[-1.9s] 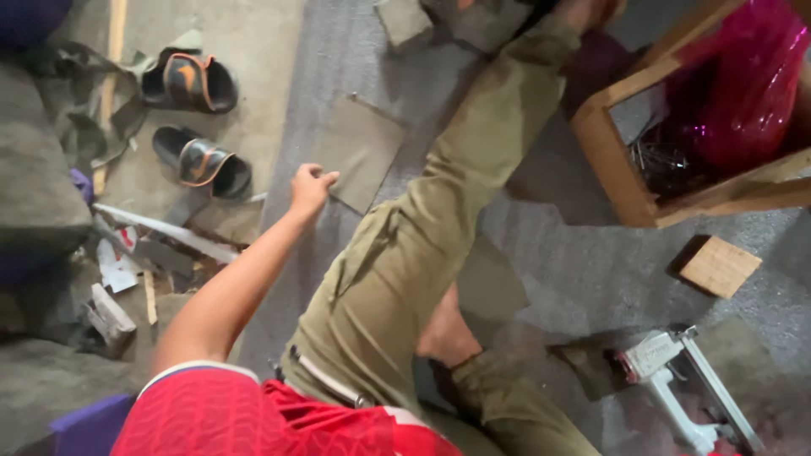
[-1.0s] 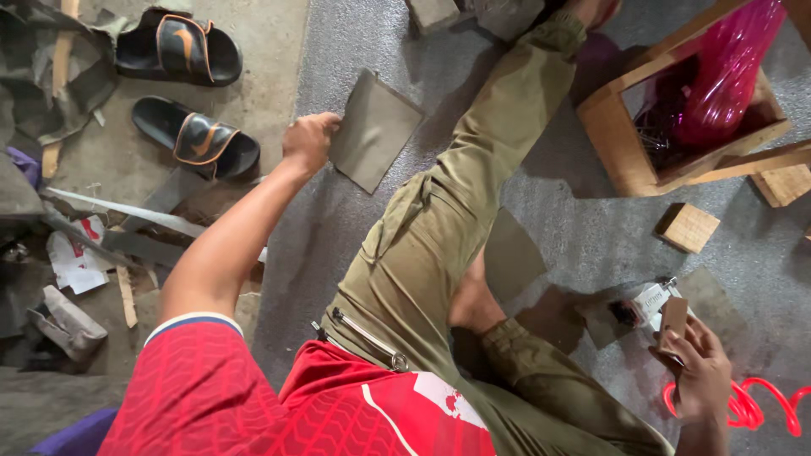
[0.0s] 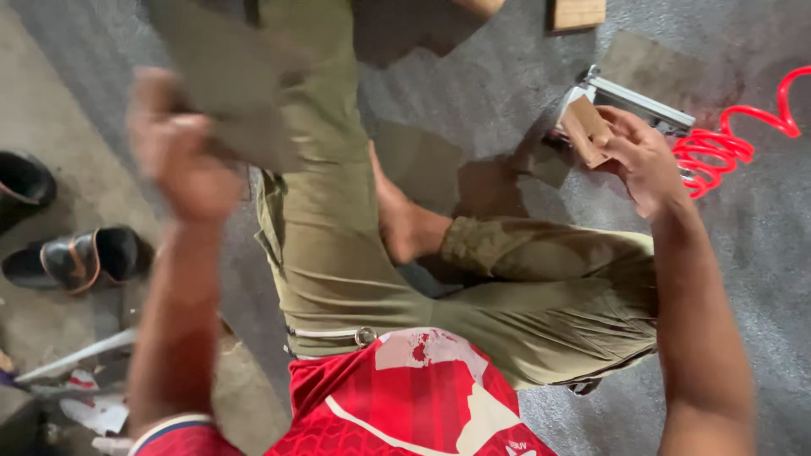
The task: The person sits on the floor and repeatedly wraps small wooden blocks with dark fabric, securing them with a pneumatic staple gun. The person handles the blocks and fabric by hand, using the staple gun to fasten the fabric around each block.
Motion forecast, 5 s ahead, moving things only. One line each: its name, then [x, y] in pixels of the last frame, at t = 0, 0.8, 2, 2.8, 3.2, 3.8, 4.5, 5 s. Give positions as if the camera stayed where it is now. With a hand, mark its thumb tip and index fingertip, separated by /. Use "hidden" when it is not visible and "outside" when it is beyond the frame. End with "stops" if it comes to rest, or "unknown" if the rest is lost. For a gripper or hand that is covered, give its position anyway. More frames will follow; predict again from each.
dark fabric piece: [231, 82] [462, 92] [492, 96] [504, 69] [466, 62] [494, 52] stops
small wooden block: [588, 130] [540, 110] [482, 96] [484, 83] [486, 80] [478, 72] [480, 79] [483, 83]
pneumatic staple gun with red coiled hose: [621, 114] [621, 114] [620, 116] [597, 105] [559, 64] [598, 97] [570, 97] [559, 85]
left hand: [197, 132]/[194, 119] [439, 103]/[425, 114] [470, 116]/[461, 83] [459, 100]/[484, 54] [474, 118]/[478, 74] [476, 34]/outside [471, 66]/[469, 60] [472, 99]/[474, 47]
right hand: [598, 139]/[590, 109] [539, 120]/[553, 87] [618, 149]/[626, 108] [599, 124]/[611, 93] [555, 79]/[557, 80] [591, 95]/[592, 98] [555, 99]/[557, 102] [545, 99]/[546, 104]

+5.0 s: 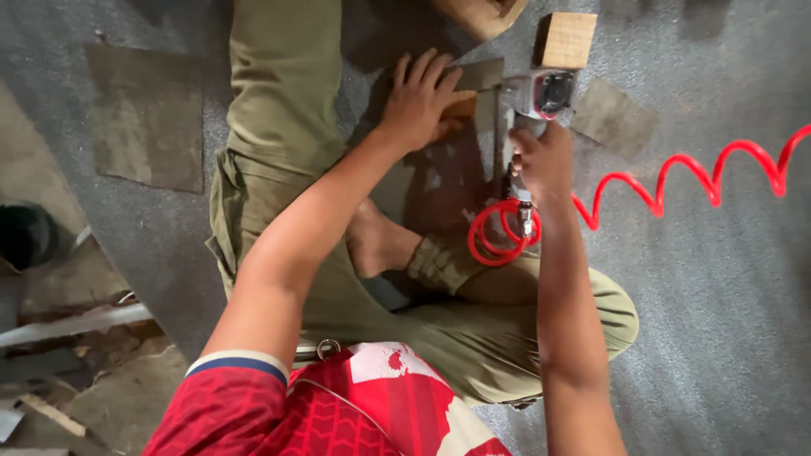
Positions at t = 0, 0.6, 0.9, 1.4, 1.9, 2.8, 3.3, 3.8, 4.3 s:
dark fabric piece: [471, 79] [474, 91] [459, 106] [454, 115] [463, 107] [460, 63] [449, 70] [430, 80] [466, 71]
small wooden block: [457, 105] [456, 75] [447, 73] [452, 79] [453, 82] [461, 86] [458, 86] [442, 93] [464, 88]
pneumatic staple gun with red coiled hose: [530, 124] [568, 117] [556, 112] [554, 111] [547, 112] [514, 87] [507, 87] [482, 89] [559, 121]
left hand: [446, 118]/[454, 69] [456, 100]/[457, 42] [439, 37]/[424, 9] [448, 46]/[443, 27] [446, 63]/[446, 52] [444, 120]/[447, 78] [438, 120]/[440, 78] [425, 125]/[420, 86] [450, 102]/[448, 46]
right hand: [515, 134]/[515, 138] [549, 136]/[565, 131] [539, 133]/[555, 121] [537, 133]/[555, 123] [534, 134]/[554, 124] [506, 103]/[512, 114] [500, 101]/[502, 113] [478, 106]/[479, 112] [548, 143]/[564, 114]

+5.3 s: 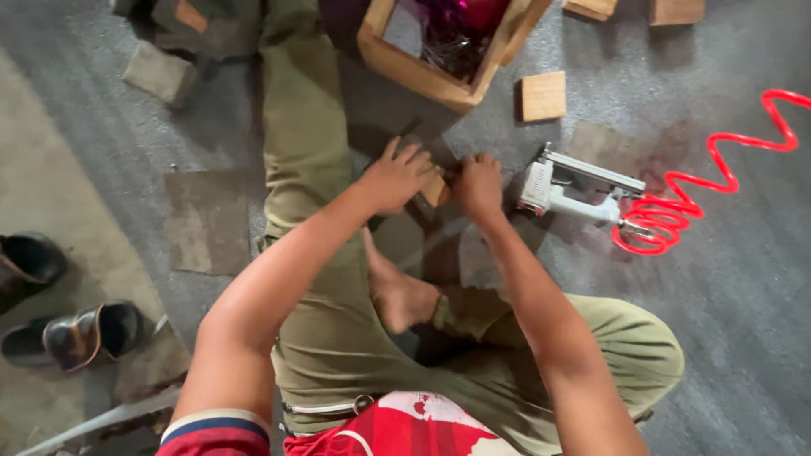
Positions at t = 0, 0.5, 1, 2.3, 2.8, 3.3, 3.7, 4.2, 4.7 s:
dark fabric piece: [428, 155] [425, 182] [446, 189] [441, 165] [417, 164] [412, 172] [402, 173] [426, 175] [449, 181]
small wooden block: [433, 187] [431, 198] [441, 180] [447, 173] [446, 169] [422, 172] [416, 172] [431, 170] [454, 175]
pneumatic staple gun with red coiled hose: [573, 187] [573, 187] [575, 186] [552, 178] [502, 172] [483, 171] [471, 174] [544, 166] [592, 196]
left hand: [400, 199]/[432, 170] [420, 196]/[423, 181] [432, 193]/[429, 160] [441, 177]/[443, 156] [452, 190]/[450, 162] [432, 182]/[425, 149] [426, 176]/[422, 147] [429, 173]/[419, 147] [557, 214]/[542, 171]
right hand: [454, 174]/[462, 163] [445, 202]/[445, 191] [541, 222]/[566, 175] [553, 200]/[561, 179] [498, 186]/[497, 184] [484, 188]/[486, 186] [470, 188]/[463, 180] [539, 186]/[546, 194] [565, 230]/[576, 199]

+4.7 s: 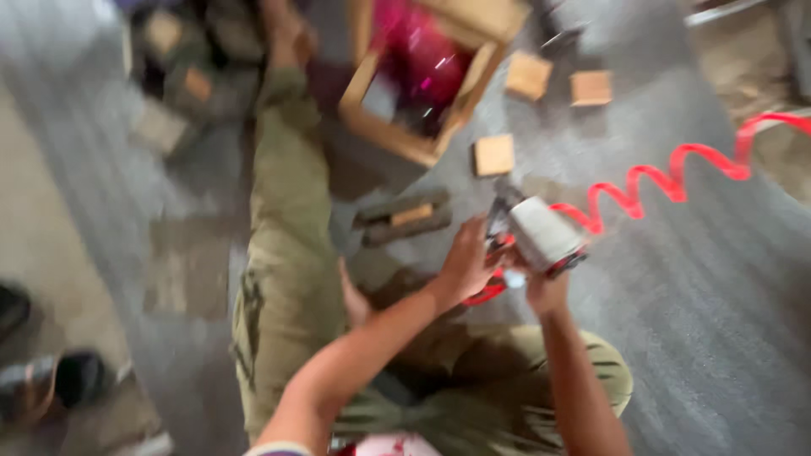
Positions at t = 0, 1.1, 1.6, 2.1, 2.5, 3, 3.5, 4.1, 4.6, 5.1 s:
pneumatic staple gun with red coiled hose: [535, 234] [455, 223] [468, 230] [462, 256] [491, 262] [455, 236] [426, 263] [453, 266] [452, 259] [409, 244]
strip of staples: hidden hidden hidden hidden outside outside [598, 386] [546, 322] [505, 304] hidden
large grey foam sheet: [608, 272] [608, 272] [664, 258] [519, 261] stops
left hand: [509, 252]/[493, 215] [468, 259]/[468, 237] [476, 265]/[480, 252] [475, 282]/[478, 264] [507, 275]/[511, 256] [510, 285]/[512, 261] [439, 289]/[444, 267] [470, 304]/[475, 284] [462, 293]/[470, 274] [412, 258]/[429, 227]
right hand: [517, 265]/[523, 238] [687, 449]/[717, 439] [632, 396]/[637, 385] [791, 397]/outside [804, 415]/outside outside [643, 434]/[657, 389] [561, 328]/[590, 310] [537, 315]/[534, 297] [645, 380]/[639, 383]

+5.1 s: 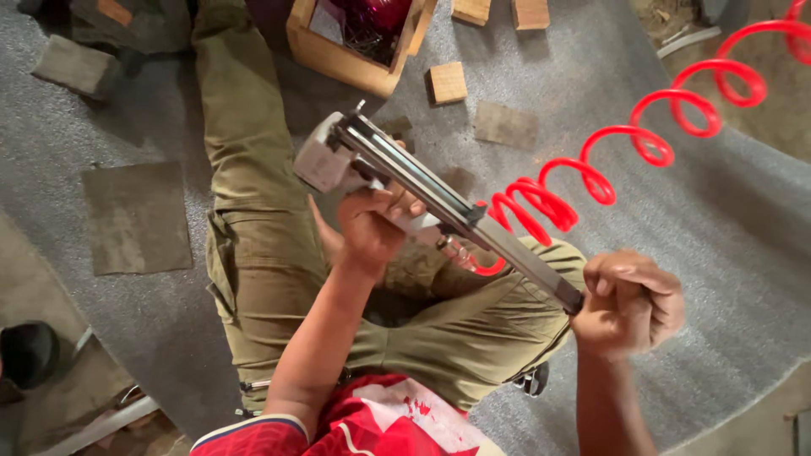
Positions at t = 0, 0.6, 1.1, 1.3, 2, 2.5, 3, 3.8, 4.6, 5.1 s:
dark fabric piece: [395, 132] [395, 132] [395, 132] [395, 132] [379, 139] [383, 141] [366, 138] [385, 126] [391, 204] [387, 151]
small wooden block: [374, 144] [374, 144] [374, 144] [374, 144] [379, 140] [383, 141] [374, 141] [385, 131] [392, 203] [384, 153]
pneumatic staple gun with red coiled hose: [387, 180] [460, 212] [467, 208] [466, 181] [474, 144] [432, 135] [396, 140] [447, 125] [486, 157] [486, 157]
left hand: [391, 197]/[404, 164] [458, 245]/[453, 245] [479, 237]/[475, 225] [485, 209]/[489, 195] [377, 165]/[358, 114] [375, 161]/[364, 128] [368, 150]/[360, 129] [379, 140]/[363, 113] [388, 194]/[379, 183] [378, 136]/[374, 133]
right hand: [625, 272]/[621, 274] [567, 233]/[554, 229] [570, 225]/[564, 212] [480, 238]/[505, 183] [475, 166]/[471, 148] [432, 160]/[434, 155] [402, 160]/[403, 157] [455, 161]/[460, 134] [430, 146]/[426, 141] [427, 147]/[425, 128]

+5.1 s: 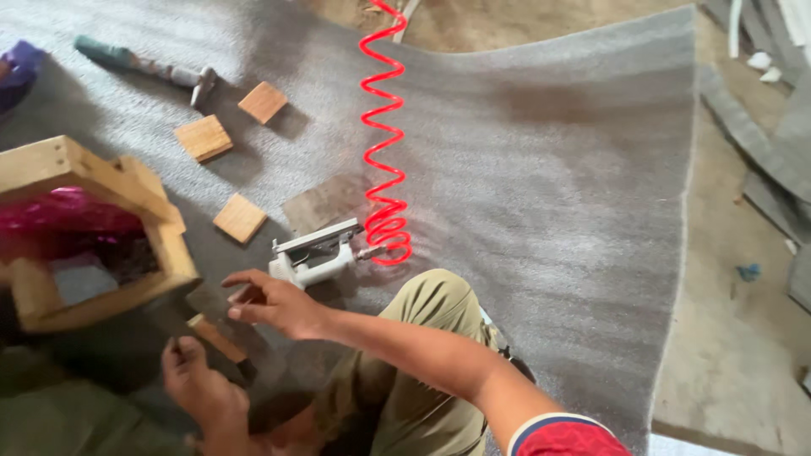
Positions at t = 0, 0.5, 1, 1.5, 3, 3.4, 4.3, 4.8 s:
dark fabric piece: [213, 339] [232, 340] [235, 349] [248, 357] [253, 336] [253, 337] [249, 337] [238, 345]
small wooden block: [217, 338] [227, 338] [238, 355] [246, 361] [248, 331] [248, 330] [242, 329] hidden
pneumatic staple gun with red coiled hose: [314, 257] [314, 257] [314, 257] [314, 257] [289, 245] [238, 288] [256, 295] [250, 302]
left hand: [188, 338]/[188, 333] [210, 347]/[186, 335] [236, 340]/[225, 330] [245, 338]/[238, 345] [235, 314]/[252, 336] [236, 312]/[250, 325] [235, 315]/[255, 329] [215, 337]/[237, 329]
right hand: [237, 313]/[229, 288] [252, 314]/[237, 299] [276, 306]/[259, 297] [264, 319]/[243, 318] [283, 269]/[281, 257] [230, 306]/[234, 305] [249, 317]/[254, 316] [245, 327]/[250, 324]

